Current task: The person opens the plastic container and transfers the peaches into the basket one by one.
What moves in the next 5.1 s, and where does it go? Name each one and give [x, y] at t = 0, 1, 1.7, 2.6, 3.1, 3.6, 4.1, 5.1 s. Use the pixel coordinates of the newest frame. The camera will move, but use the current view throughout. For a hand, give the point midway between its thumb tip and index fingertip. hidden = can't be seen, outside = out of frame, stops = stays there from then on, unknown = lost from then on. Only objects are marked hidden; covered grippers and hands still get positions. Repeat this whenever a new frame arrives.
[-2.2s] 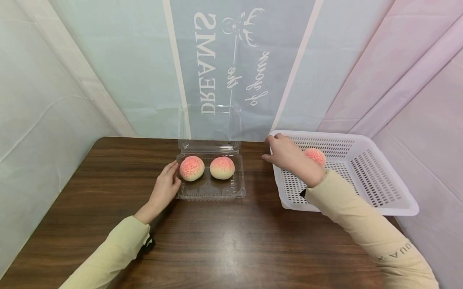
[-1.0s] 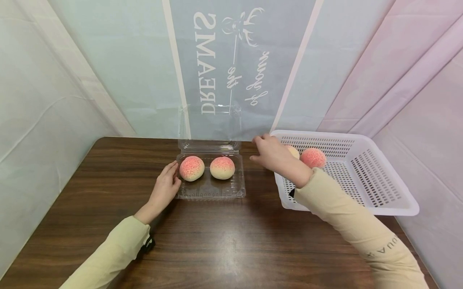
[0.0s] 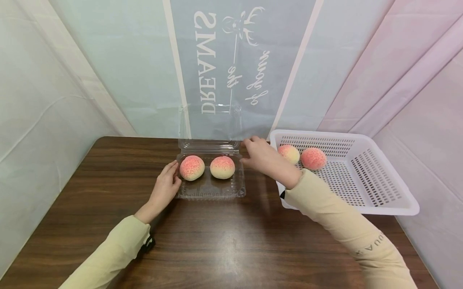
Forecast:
right hand: [245, 153] [235, 157] [229, 161] [224, 165] [223, 166] [222, 167] [221, 166] [218, 170]

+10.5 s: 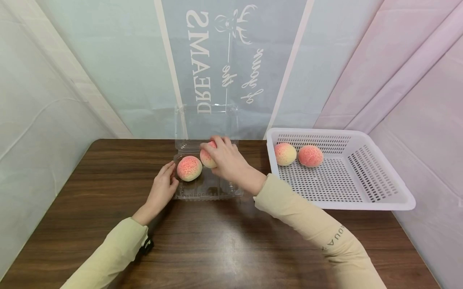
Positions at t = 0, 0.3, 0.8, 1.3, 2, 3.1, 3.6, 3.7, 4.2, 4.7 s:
pink and yellow peach: [211, 155] [212, 153] [214, 148] [218, 144] [223, 141] [238, 138] [244, 137] [245, 137] [252, 136] [258, 135]
right hand: [209, 159] [210, 157] [212, 152] [216, 148] [222, 144] [235, 140] [243, 139] [244, 139] [251, 138] [258, 137]

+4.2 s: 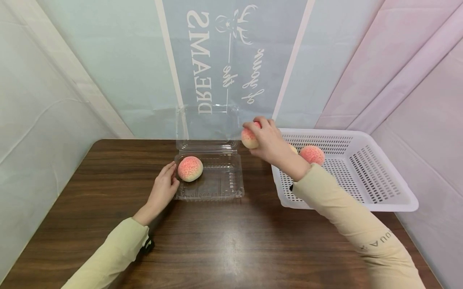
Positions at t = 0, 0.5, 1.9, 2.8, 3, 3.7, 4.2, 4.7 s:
pink and yellow peach: [252, 136] [259, 135] [275, 138] [279, 147] [280, 149] [286, 156] [288, 162] [290, 170]
right hand: [252, 138] [259, 137] [276, 140] [281, 151] [282, 152] [286, 159] [290, 165] [291, 175]

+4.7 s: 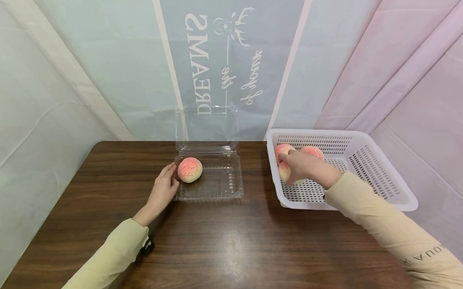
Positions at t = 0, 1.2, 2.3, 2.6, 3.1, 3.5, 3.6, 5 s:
pink and yellow peach: [289, 170] [292, 184] stops
right hand: [290, 175] [287, 174] [284, 163] [280, 162] [275, 160] [270, 159] [268, 159] [247, 162]

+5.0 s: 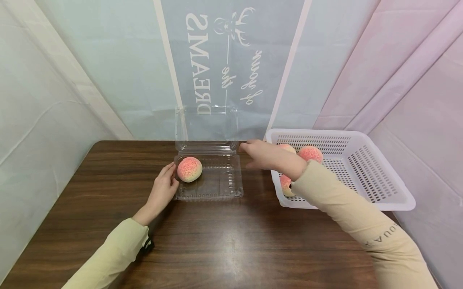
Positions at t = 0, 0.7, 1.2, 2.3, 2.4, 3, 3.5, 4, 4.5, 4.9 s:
right hand: [247, 161] [238, 161] [233, 161] [217, 160] [215, 160] [212, 159] [210, 159] [206, 161] [203, 163] [200, 164]

